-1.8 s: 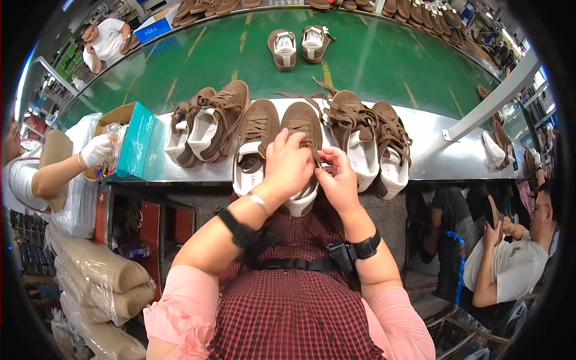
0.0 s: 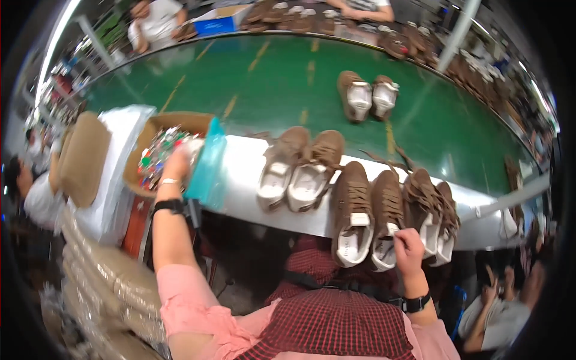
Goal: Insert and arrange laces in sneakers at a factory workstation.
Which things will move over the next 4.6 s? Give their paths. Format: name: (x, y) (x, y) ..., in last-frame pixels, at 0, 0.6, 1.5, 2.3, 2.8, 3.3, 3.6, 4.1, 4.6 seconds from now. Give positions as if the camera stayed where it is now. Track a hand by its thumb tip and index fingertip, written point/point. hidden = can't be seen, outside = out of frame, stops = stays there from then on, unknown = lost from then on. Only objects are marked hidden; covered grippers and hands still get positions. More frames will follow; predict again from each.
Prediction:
left hand: (187, 158)/(189, 150) (179, 159)/(178, 158) (383, 261)/(394, 250) (386, 260)/(387, 248) (388, 264)/(390, 259) (391, 268)/(393, 264) stops
right hand: (397, 238)/(398, 235) (392, 236)/(398, 225) (395, 256)/(387, 248) (400, 260)/(399, 254) (398, 261)/(393, 254) (403, 262)/(395, 258) stops

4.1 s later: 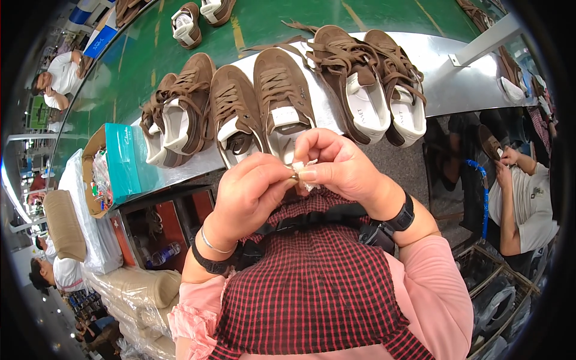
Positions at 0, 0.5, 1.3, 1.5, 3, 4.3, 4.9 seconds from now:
small white shoe charm: (300, 171) (304, 169) (312, 110) hidden hidden (305, 110) (293, 96)
left hand: (290, 183)/(290, 174) (291, 183)/(295, 172) (281, 116)/(281, 107) (283, 100)/(282, 94) (282, 108)/(283, 104) (284, 112)/(284, 90) (229, 168)/(225, 163)
right hand: (306, 170)/(296, 158) (304, 169)/(298, 161) (316, 114)/(316, 107) (310, 93)/(309, 86) (301, 113)/(302, 105) (306, 109)/(306, 101) (307, 134)/(302, 105)

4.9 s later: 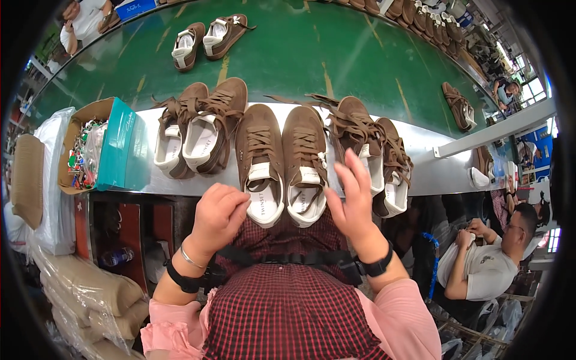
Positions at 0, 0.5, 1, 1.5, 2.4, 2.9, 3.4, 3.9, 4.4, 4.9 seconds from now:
brown sneaker with white heel: (260, 164) (267, 161) (283, 148) (260, 49) (246, 55) stops
brown sneaker with white heel: (305, 165) (308, 159) (307, 112) (293, 45) (277, 56) stops
brown sneaker with loose laces: (359, 141) (359, 141) (359, 141) (359, 141) (359, 141) (356, 143) (306, 151) (304, 175) (299, 177) (290, 204)
brown sneaker with loose laces: (393, 166) (393, 166) (393, 166) (393, 166) (393, 166) (393, 154) (352, 151) (351, 162) stops
left hand: (247, 201)/(246, 196) (260, 168)/(266, 155) (203, 150)/(198, 142) (191, 159)/(187, 154) (177, 180)/(178, 174) unknown
right hand: (324, 192)/(331, 169) (275, 229)/(279, 213) (356, 168)/(332, 144) (275, 87)/(272, 66) (324, 216)/(322, 204) (364, 191)/(377, 175) (324, 204)/(331, 191) (290, 249)/(288, 246) (294, 255)/(291, 251) (285, 251)/(275, 247)

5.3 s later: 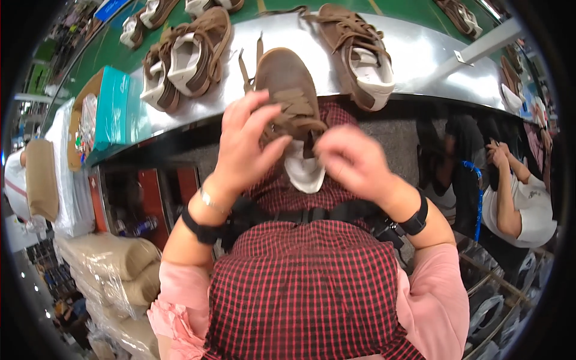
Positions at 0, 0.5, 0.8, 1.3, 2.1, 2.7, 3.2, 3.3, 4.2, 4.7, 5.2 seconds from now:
left hand: (283, 140)/(282, 122) (273, 184)/(270, 178) (286, 128)/(280, 123) (283, 122)/(275, 115) (259, 149)/(254, 137) (296, 248)/(289, 237) (286, 163)/(273, 157) (272, 160)/(261, 158) (134, 65)/(130, 56) (133, 50)/(134, 43) (285, 141)/(279, 123)
right hand: (318, 168)/(316, 157) (332, 161)/(332, 157) (305, 137)/(307, 125) (316, 154)/(313, 146) (322, 147)/(320, 138) (309, 192)/(299, 182) (331, 194)/(332, 185) (335, 183)/(334, 175) (323, 186)/(323, 180) (327, 175)/(324, 173) (331, 181)/(332, 176)

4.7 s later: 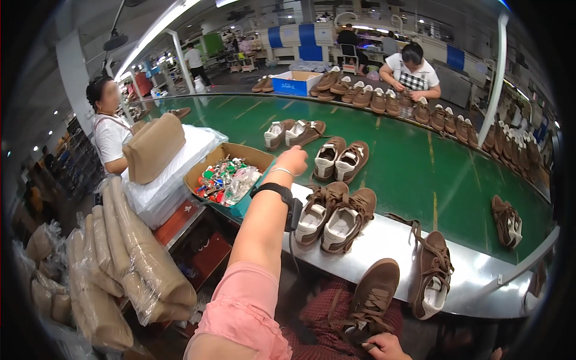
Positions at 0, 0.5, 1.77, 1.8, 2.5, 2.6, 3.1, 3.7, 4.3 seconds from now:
brown sneaker with loose laces: (373, 304) (375, 304) (374, 302) (373, 302) (378, 304) (380, 308) (393, 318) (379, 305) (381, 306)
left hand: (303, 166)/(306, 159) (361, 316)/(366, 304) (326, 327)/(326, 322) (323, 336)/(323, 331) (299, 348)/(295, 346) outside outside (365, 328)/(357, 344) (346, 358)/(351, 353)
right hand: (366, 347)/(365, 344) (365, 351)/(368, 348) (378, 323)/(391, 306) (377, 323)/(389, 305) (408, 345)/(410, 337) (404, 358)/(404, 349) outside/(366, 359) outside/(348, 357) (372, 333)/(374, 327)

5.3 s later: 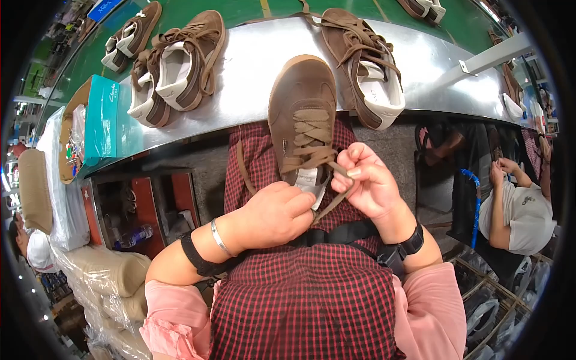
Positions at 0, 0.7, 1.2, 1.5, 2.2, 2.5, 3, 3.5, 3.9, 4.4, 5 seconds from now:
left hand: (303, 224)/(298, 219) (301, 240)/(303, 232) (302, 234)/(301, 230) (303, 230)/(301, 227) (302, 237)/(300, 231) (300, 231)/(300, 225) (307, 245)/(309, 240) (310, 210)/(308, 198) (309, 210)/(306, 198) (300, 221)/(302, 202) (289, 177)/(298, 173)
right hand: (350, 172)/(355, 154) (319, 196)/(322, 190) (321, 179)/(329, 165) (317, 178)/(317, 163) (327, 193)/(320, 182) (396, 86)/(392, 77) (310, 190)/(311, 186) (300, 175)/(300, 169) (310, 185)/(308, 181) (320, 191)/(319, 182) (324, 159)/(324, 136)

